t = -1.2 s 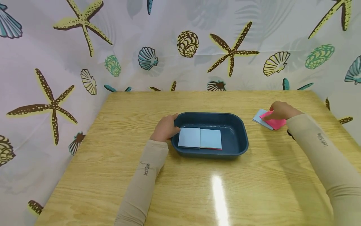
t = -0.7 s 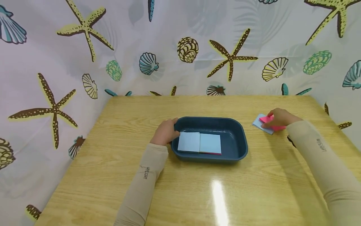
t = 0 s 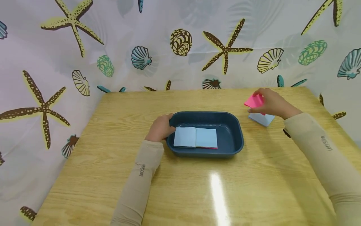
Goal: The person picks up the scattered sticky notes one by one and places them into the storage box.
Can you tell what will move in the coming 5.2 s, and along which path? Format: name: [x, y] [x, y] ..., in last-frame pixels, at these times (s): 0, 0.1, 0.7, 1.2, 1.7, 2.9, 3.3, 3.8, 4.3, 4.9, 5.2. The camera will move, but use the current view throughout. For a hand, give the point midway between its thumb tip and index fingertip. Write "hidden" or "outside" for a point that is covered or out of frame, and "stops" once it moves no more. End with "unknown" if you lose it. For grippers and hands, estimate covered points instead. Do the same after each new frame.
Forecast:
pink sticky note pad: [256, 103] [245, 102] [209, 132] [207, 136] stops
light blue sticky note pad: [262, 117] [262, 117] [262, 117] [262, 117] [262, 117] [262, 117] [261, 116] [260, 115] [257, 111] [228, 107] [214, 121]
right hand: [248, 105] [239, 104] [205, 134] [203, 138] [202, 140] [242, 102] [255, 114] [252, 114] [249, 110] [221, 107] [207, 120]

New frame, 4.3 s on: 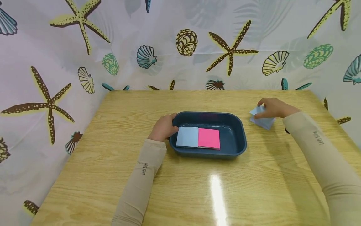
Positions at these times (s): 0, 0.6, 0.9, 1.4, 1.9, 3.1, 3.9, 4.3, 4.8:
light blue sticky note pad: [261, 113] [232, 108] [217, 121] [211, 135] stops
right hand: [253, 112] [225, 108] [211, 121] [204, 134] [202, 135] [205, 124] [253, 116] stops

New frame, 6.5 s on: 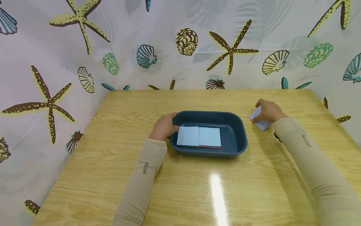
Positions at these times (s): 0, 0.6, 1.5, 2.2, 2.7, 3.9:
pale lavender sticky note pad: [261, 118] [262, 119] [247, 106] [213, 126] [210, 135] [210, 136]
right hand: [252, 113] [256, 116] [243, 106] [210, 126] [207, 136] [234, 121]

